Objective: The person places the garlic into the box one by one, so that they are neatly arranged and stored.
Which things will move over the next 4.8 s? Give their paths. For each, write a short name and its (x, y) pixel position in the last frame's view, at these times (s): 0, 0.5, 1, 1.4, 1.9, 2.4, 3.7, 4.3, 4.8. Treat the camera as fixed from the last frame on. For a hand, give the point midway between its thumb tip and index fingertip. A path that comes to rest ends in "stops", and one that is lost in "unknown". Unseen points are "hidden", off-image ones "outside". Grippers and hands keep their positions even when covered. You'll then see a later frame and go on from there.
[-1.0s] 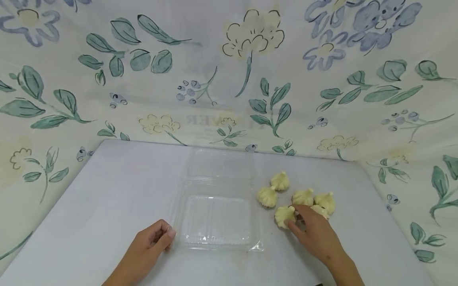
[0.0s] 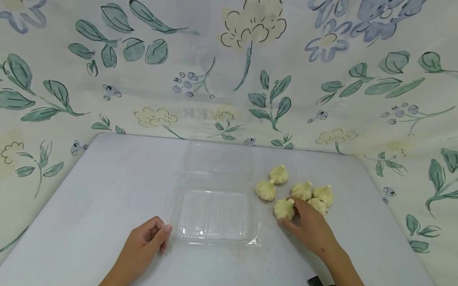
garlic bulb: (284, 210) (284, 209) (284, 209) (286, 205) (267, 200) (247, 199) (236, 206) stops
right hand: (281, 210) (281, 210) (280, 209) (281, 207) (264, 202) (243, 202) (233, 208) (234, 205) (235, 203)

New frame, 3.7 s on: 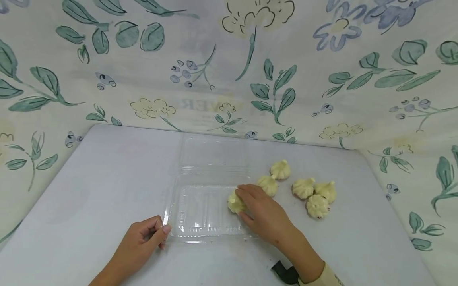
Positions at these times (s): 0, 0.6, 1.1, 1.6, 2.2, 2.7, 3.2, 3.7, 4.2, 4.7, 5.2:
right hand: (233, 204) (234, 200) (235, 199) (239, 193) (243, 191) (246, 189) (252, 186) (259, 183) (264, 182) (262, 187) (263, 188)

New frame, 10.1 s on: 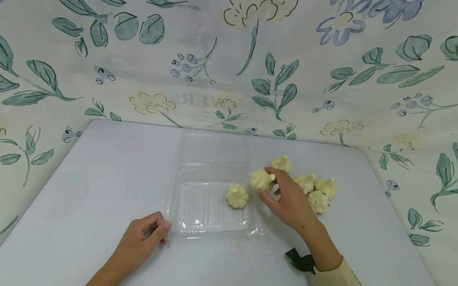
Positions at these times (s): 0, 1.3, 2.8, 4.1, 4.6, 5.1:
garlic bulb: (261, 180) (261, 180) (259, 183) (238, 215) stops
right hand: (257, 182) (257, 181) (254, 183) (232, 215) stops

